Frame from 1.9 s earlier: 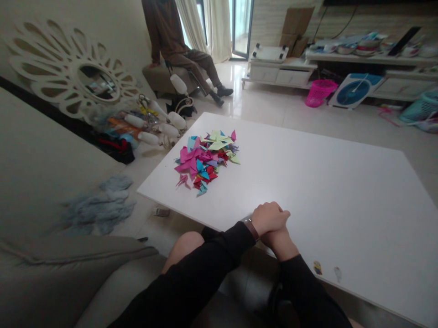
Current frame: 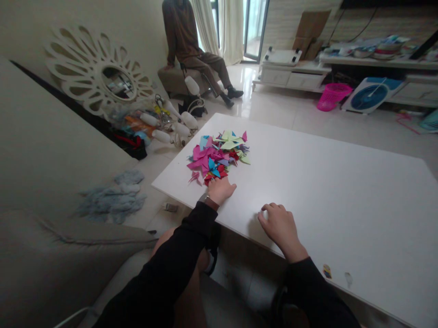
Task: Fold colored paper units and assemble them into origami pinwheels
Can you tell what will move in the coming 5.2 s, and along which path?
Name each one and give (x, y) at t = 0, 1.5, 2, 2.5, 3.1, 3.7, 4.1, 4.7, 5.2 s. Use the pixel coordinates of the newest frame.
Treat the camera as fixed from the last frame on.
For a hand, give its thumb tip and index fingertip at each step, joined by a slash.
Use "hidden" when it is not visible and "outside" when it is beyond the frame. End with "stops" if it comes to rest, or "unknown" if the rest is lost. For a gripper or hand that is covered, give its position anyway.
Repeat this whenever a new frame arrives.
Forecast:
red folded paper unit: (207, 179) (207, 179) (207, 179) (224, 182) (250, 187) (277, 194) (277, 201) (270, 209) (265, 207)
left hand: (234, 186)/(226, 183) (264, 214)/(270, 214) (240, 185)/(231, 178) (227, 187)/(218, 180) (256, 189)/(250, 189) (275, 188)/(278, 192) (264, 197)/(266, 196) (253, 210)/(257, 209) (254, 205)/(257, 202)
right hand: (261, 212)/(263, 212) (277, 206)/(278, 207) (278, 207)/(278, 208) (278, 207)/(278, 208) (280, 209)/(279, 208) (284, 198)/(284, 191) (284, 205)/(280, 204) (276, 209)/(275, 212) (270, 210)/(269, 212)

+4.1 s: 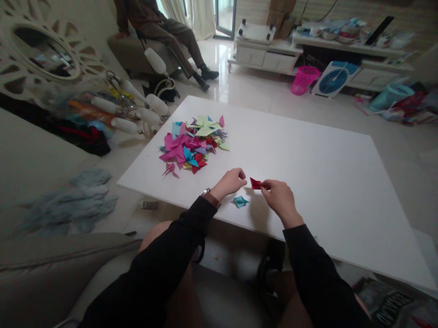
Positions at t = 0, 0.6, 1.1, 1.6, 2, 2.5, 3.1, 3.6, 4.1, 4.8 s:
red folded paper unit: (256, 184) (250, 193) (246, 192) (243, 195) (240, 200) stops
red folded paper unit: (201, 161) (201, 161) (201, 161) (201, 161) (201, 161) (218, 160) (255, 176) (256, 177) (257, 176) (230, 194)
left hand: (244, 182)/(246, 181) (235, 196)/(239, 194) (235, 191)/(238, 188) (234, 189)/(236, 187) (221, 177)/(211, 171) (221, 169)/(217, 165) (249, 176)/(256, 175) (250, 177)/(256, 177) (253, 179)/(255, 178) (224, 190)/(226, 187)
right hand: (263, 187)/(260, 187) (256, 192)/(255, 195) (250, 194)/(249, 196) (248, 199)/(246, 200) (245, 199)/(246, 200) (252, 195)/(251, 195) (261, 180)/(261, 169) (263, 179)/(260, 176) (262, 180)/(260, 177) (261, 183)/(258, 179)

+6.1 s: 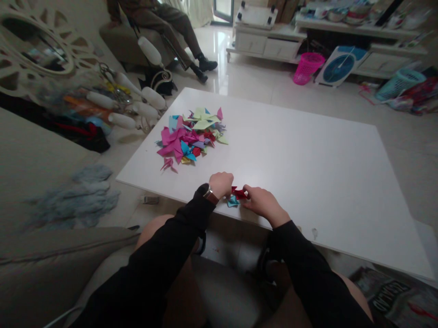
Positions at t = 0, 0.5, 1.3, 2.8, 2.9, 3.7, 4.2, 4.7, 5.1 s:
teal folded paper unit: (233, 201) (233, 201) (233, 201) (229, 190) (230, 190) (229, 195) stops
red folded paper unit: (233, 190) (233, 189) (226, 193) (222, 184) stops
yellow folded paper unit: (185, 161) (185, 161) (185, 161) (185, 161) (185, 161) (185, 162) (210, 163) (245, 164) (250, 168)
left hand: (227, 200)/(228, 187) (230, 190)/(230, 182) (226, 191)/(226, 181) (223, 174)/(219, 171) (214, 171)/(207, 167) (204, 169)/(197, 169) (217, 164)/(211, 163) (245, 167)/(245, 164) (251, 169)/(251, 167)
right hand: (245, 201)/(245, 195) (241, 198)/(243, 192) (242, 200)/(240, 191) (241, 200)/(234, 190) (240, 200)/(234, 192) (236, 196)/(236, 198) (235, 195)/(236, 198) (247, 178)/(248, 170) (249, 174)/(253, 166)

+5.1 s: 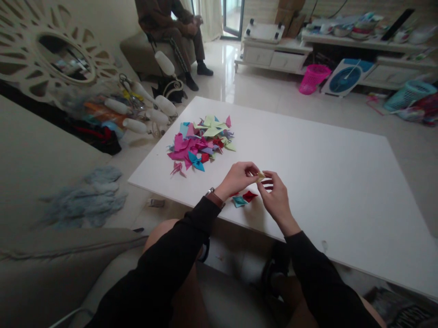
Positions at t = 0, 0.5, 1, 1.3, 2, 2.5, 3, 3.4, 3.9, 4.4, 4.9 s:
yellow folded paper unit: (260, 176) (260, 178) (258, 177) (255, 178) (248, 185) (245, 186) stops
red folded paper unit: (205, 157) (205, 157) (205, 157) (205, 157) (205, 157) (205, 157) (205, 157) (205, 157) (205, 157) (224, 160) (246, 164)
left hand: (260, 177)/(260, 175) (258, 178)/(258, 170) (252, 180)/(256, 176) (249, 180)/(255, 177) (236, 184)/(235, 184) (238, 188)/(238, 186) unknown
right hand: (258, 181)/(262, 173) (263, 176)/(264, 178) (265, 176)/(265, 175) (264, 180)/(261, 173) (256, 188)/(255, 189) (254, 191)/(249, 191) (252, 194)/(248, 194) (251, 196)/(247, 191) (258, 192)/(256, 185) (261, 193)/(259, 185) (264, 184)/(261, 179)

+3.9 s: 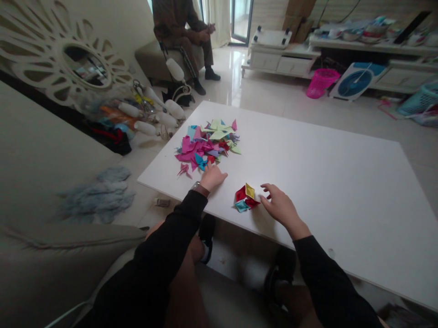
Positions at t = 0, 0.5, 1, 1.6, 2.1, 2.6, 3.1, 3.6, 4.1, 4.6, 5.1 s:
red folded paper unit: (211, 159) (230, 163) (251, 167) (267, 178) (265, 179) (264, 180) (259, 194) stops
right hand: (262, 196)/(260, 188) (266, 196)/(264, 189) (268, 188)/(265, 183) (275, 185)/(271, 182) (272, 182)/(269, 181) (270, 186)/(268, 187) (263, 196)/(264, 199) (267, 193)/(265, 195) (260, 194)/(263, 200) stops

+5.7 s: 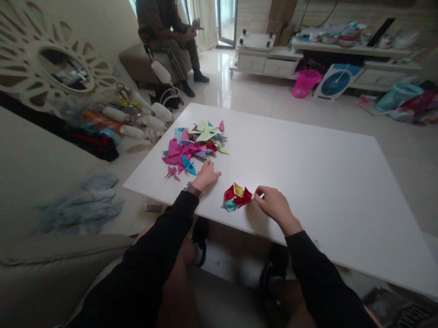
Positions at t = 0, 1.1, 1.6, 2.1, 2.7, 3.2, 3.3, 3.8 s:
green folded paper unit: hidden hidden (254, 172) (255, 176) (249, 176) (248, 180) stops
right hand: (256, 194)/(256, 198) (254, 191)/(254, 195) (264, 181)/(265, 166) (263, 181)/(260, 170) (259, 181)/(255, 180) (256, 182)/(251, 181) (256, 182)/(251, 182) (253, 183)/(248, 183)

